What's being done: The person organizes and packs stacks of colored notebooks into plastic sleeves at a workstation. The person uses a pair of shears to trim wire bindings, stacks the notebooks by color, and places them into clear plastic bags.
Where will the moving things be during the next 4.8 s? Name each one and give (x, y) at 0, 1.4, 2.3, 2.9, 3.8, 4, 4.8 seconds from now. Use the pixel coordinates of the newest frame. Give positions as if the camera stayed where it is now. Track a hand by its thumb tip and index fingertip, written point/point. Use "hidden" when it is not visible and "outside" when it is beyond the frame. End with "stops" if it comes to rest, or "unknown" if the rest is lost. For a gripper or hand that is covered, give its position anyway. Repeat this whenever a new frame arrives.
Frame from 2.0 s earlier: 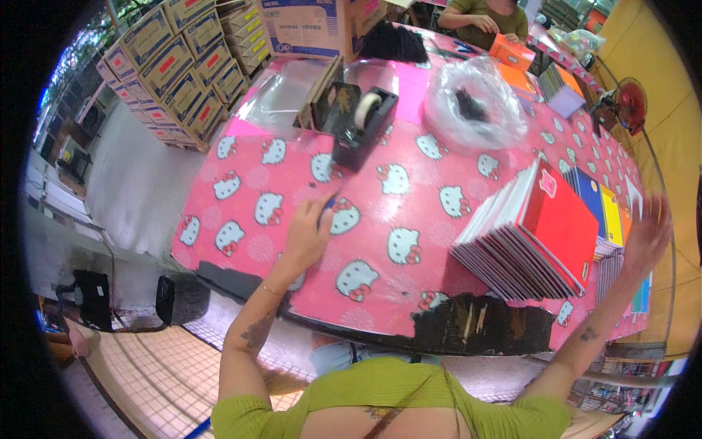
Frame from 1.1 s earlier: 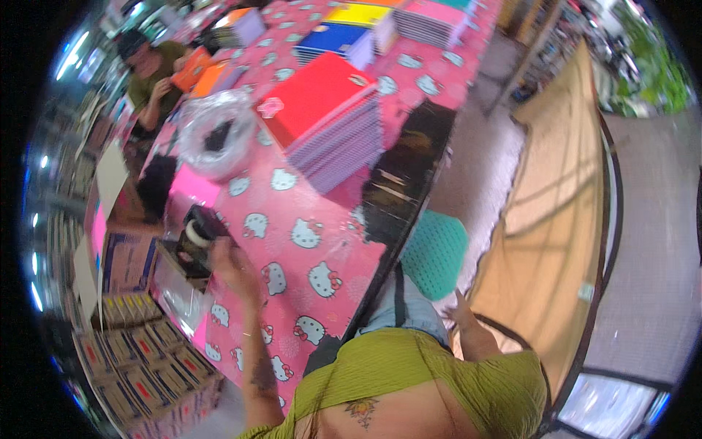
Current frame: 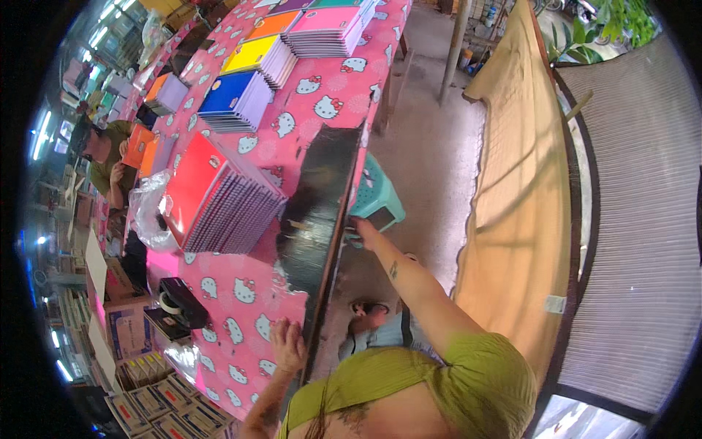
stack of red notebooks: (208, 192) (208, 192) (208, 192) (208, 192) (205, 205) (206, 205) (232, 204)
left hand: (303, 339)/(298, 324) (302, 338)/(294, 326) (307, 342)/(297, 330) (303, 327)/(290, 315) (206, 250)/(232, 234) (206, 257)/(237, 236) (233, 244)/(242, 240)
right hand: (350, 219)/(346, 218) (374, 239)/(381, 235) (429, 250)/(434, 256) (445, 172)/(444, 175) (193, 137)/(203, 168) (192, 149)/(203, 170) (264, 179)/(256, 174)

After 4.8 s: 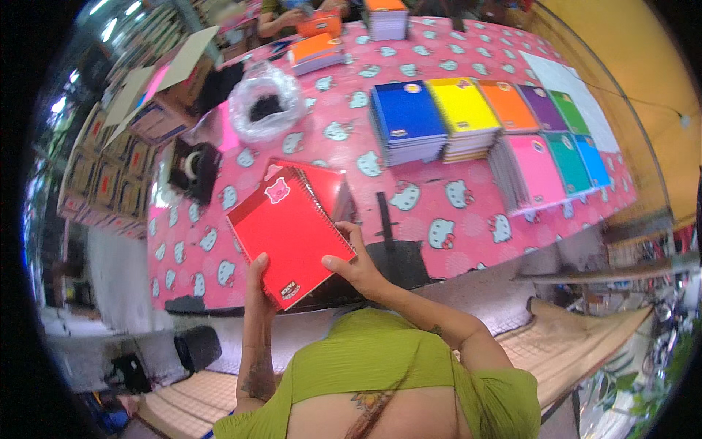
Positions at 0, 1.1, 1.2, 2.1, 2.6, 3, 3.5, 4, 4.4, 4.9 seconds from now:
stack of red notebooks: (291, 236) (471, 182) (470, 183) (480, 183) stops
stack of magenta notebooks: (342, 209) (342, 209) (342, 209) (342, 209) (342, 209) (342, 209) (300, 205) (333, 139) stops
red spiral notebook: (320, 182) (320, 182) (320, 182) (442, 95) (564, 137) (489, 176) stops
red spiral notebook: hidden hidden hidden (287, 210) (479, 176) hidden hidden hidden hidden hidden
magenta spiral notebook: hidden hidden hidden hidden (301, 201) (301, 201) (294, 202) (330, 134) (333, 127) (333, 127)
left hand: (260, 259)/(273, 245) (461, 180)/(447, 183) (464, 178)/(447, 180) (282, 233)/(270, 230) (450, 192)/(447, 174) (437, 191)/(424, 176) (274, 219)/(281, 213) (312, 141)/(318, 140) (304, 158)/(292, 154) (196, 211)/(185, 211)
right hand: (327, 260)/(336, 228) (501, 213)/(484, 212) (500, 216)/(484, 216) (490, 122)/(494, 100) (574, 186)/(576, 152) (495, 200)/(500, 175) (333, 184)/(335, 179) (370, 158)/(374, 157) (377, 224)/(379, 205) (427, 322)/(428, 314)

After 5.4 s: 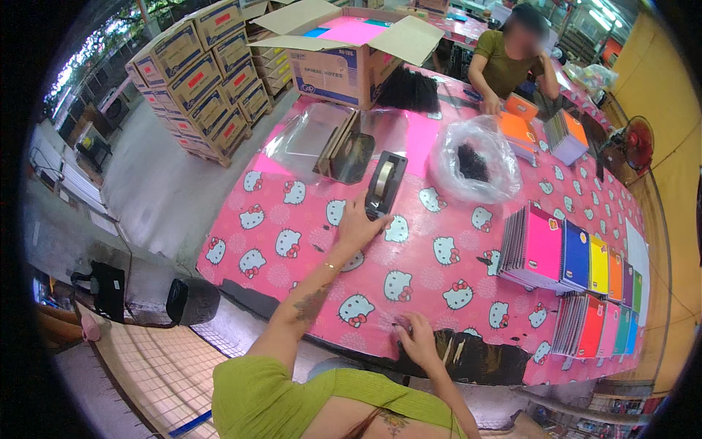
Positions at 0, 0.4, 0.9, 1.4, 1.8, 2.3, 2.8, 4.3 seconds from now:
blue-handled shears: hidden hidden hidden hidden hidden (357, 153) (326, 208) hidden
dark metal bookend holder: (346, 149) (346, 149) (346, 149) (346, 149) (346, 149) (343, 153) (299, 175) (356, 147)
clear plastic sleeve: (313, 139) (313, 139) (321, 138) (322, 137) (324, 135) (317, 91) (248, 110) (415, 331)
left hand: (384, 211)/(360, 188) (308, 133)/(298, 135) (310, 137)/(308, 135) (310, 152)/(298, 149) (305, 134)/(301, 131) (265, 95)/(263, 95) (216, 132)/(215, 133) (309, 276)/(326, 260)
right hand: (401, 331)/(404, 318) (378, 314)/(385, 301) (377, 319)/(386, 303) (374, 264)/(391, 246) (375, 229)/(390, 215) (367, 223)/(383, 207) (311, 178)/(324, 166) (454, 332)/(454, 323)

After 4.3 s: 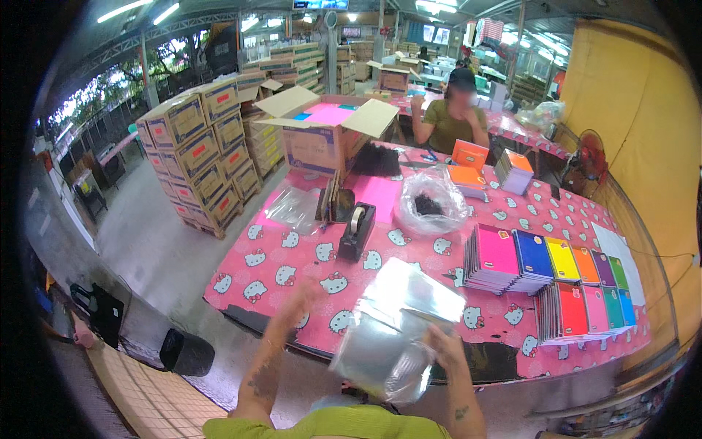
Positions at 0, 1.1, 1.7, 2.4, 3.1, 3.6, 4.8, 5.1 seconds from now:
black tape dispenser: (356, 230) (356, 230) (356, 230) (327, 244) stops
clear plastic sleeve: (397, 327) (609, 263) (363, 313) (422, 345) (425, 354) (409, 303) (422, 310) (422, 310)
left hand: (308, 284)/(320, 279) (243, 313)/(243, 307) (316, 276)/(300, 258) (348, 279)/(334, 262) (424, 337)/(422, 337) (394, 222)/(388, 220) (481, 320)/(485, 296) (580, 343)/(590, 322)
right hand: (433, 328)/(432, 323) (384, 354)/(380, 351) (387, 346)/(380, 342) (472, 352)/(453, 336) (439, 370)/(438, 366) (395, 382)/(395, 379) (505, 393)/(501, 389) (587, 363)/(593, 355)

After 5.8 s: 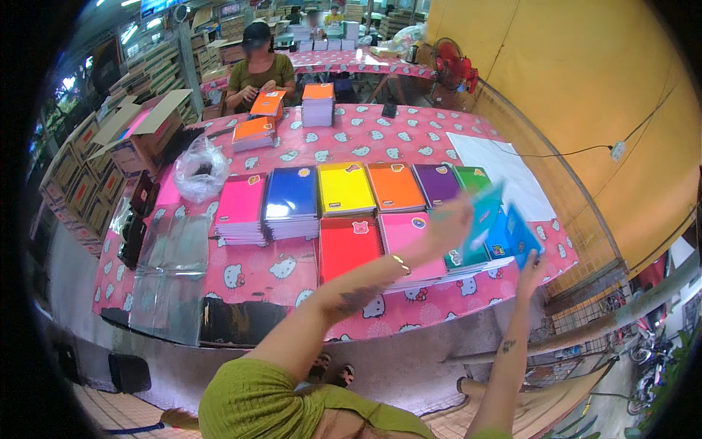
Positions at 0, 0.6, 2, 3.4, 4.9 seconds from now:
teal spiral notebook: (483, 217) (178, 252) hidden hidden hidden
light blue spiral notebook: (523, 238) (352, 265) hidden hidden hidden
yellow spiral notebook: (344, 188) (344, 188) (344, 188) (254, 154) (257, 266)
orange spiral notebook: (395, 185) (395, 185) (395, 185) (388, 172) hidden
left hand: (461, 215)/(466, 203) (152, 242)/(146, 233) (249, 245)/(245, 225) (228, 158)/(220, 145) (414, 202)/(413, 181)
right hand: (527, 251)/(530, 249) (362, 304)/(375, 282) (285, 244)/(280, 222) (395, 190)/(407, 167) (434, 198)/(453, 182)

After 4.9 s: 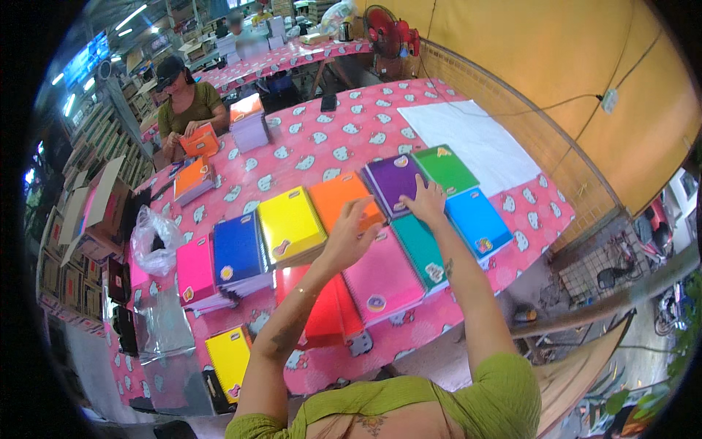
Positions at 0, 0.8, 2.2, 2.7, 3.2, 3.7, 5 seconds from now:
purple spiral notebook: (397, 182) (357, 204) (233, 371) stops
green spiral notebook: (445, 169) (439, 170) (258, 369) (258, 369) (258, 369) hidden hidden
teal spiral notebook: (420, 250) (420, 250) (420, 250) (446, 249) (143, 326) (233, 371) hidden
light blue spiral notebook: (478, 222) (478, 222) (478, 222) (489, 220) (247, 337) (215, 379) (215, 379)
light pink spiral notebook: (381, 277) (381, 277) (381, 277) (381, 277) (381, 277) (382, 266) (265, 349)
left hand: (373, 226)/(365, 200) (371, 218)/(376, 192) (218, 340)/(197, 331) (434, 267)/(437, 251) (169, 382)/(159, 365) (318, 356)/(306, 331) (201, 301)/(194, 286)
right hand: (402, 198)/(420, 173) (440, 166)/(460, 146) (277, 367)/(272, 347) (470, 230)/(477, 215) (281, 345)/(266, 333) (366, 272)/(372, 258) (241, 276)/(227, 262)

